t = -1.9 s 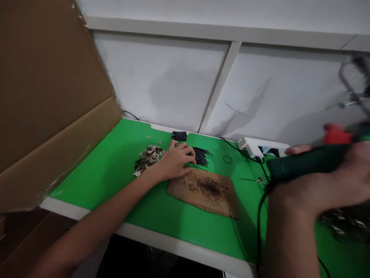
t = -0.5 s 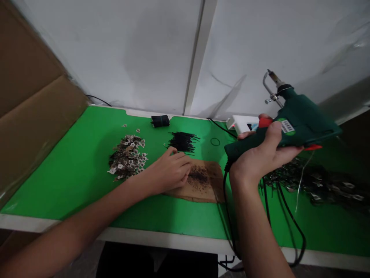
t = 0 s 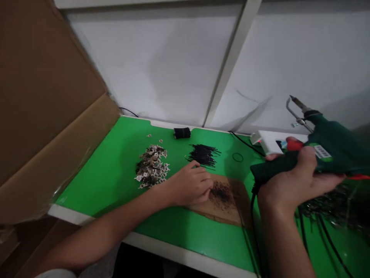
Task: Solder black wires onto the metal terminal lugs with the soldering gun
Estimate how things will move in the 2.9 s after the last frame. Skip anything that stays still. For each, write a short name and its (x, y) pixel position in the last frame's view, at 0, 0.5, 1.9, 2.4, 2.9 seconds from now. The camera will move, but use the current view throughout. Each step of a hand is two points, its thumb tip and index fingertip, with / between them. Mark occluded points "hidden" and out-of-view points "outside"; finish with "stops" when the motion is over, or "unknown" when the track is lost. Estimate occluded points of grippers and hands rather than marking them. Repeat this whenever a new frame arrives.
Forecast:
green soldering gun: (325, 151) (315, 147) (327, 153) (323, 151) (319, 151)
left hand: (211, 190)/(208, 187) (213, 223)/(216, 182) (213, 193)/(216, 196) (213, 190)/(216, 190) (209, 191)/(209, 188)
right hand: (303, 152)/(336, 155) (293, 156)/(328, 154) (314, 149)/(325, 156) (308, 150)/(324, 156) (307, 150)/(324, 154)

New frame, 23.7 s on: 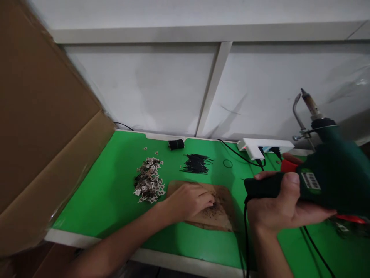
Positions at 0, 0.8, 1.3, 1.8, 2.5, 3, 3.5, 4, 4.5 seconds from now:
green soldering gun: (323, 176) (315, 174) (316, 173) (310, 171) (239, 163) (237, 163) (339, 272) (291, 237) (298, 241)
left hand: (213, 205)/(210, 204) (211, 199)/(214, 192) (188, 170)/(187, 173) (186, 169)/(186, 171) (202, 176)/(206, 178) (206, 179)/(208, 179) (209, 207)/(205, 209) (202, 190)/(203, 194) (213, 202)/(207, 202)
right hand: (286, 173)/(328, 187) (284, 168)/(321, 176) (286, 168)/(316, 171) (284, 167)/(311, 173) (215, 173)/(224, 165) (213, 175)/(220, 169) (301, 266)/(315, 257) (276, 235)/(273, 230) (280, 235)/(273, 230)

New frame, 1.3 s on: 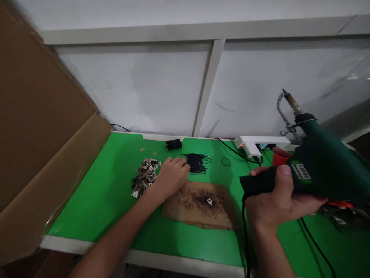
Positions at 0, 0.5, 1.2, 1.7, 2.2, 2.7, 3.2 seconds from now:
green soldering gun: (311, 168) (305, 166) (236, 160) (233, 160) (337, 266) (290, 232) (296, 236)
left hand: (186, 170)/(185, 173) (185, 169)/(184, 171) (199, 175)/(204, 177) (203, 178)/(205, 178) (208, 206)/(204, 208) (201, 189)/(201, 193) (212, 201)/(206, 201)
right hand: (282, 164)/(312, 165) (279, 163)/(306, 168) (212, 171)/(221, 163) (210, 173)/(218, 167) (300, 261)/(314, 252) (274, 232)/(271, 227) (279, 231)/(272, 227)

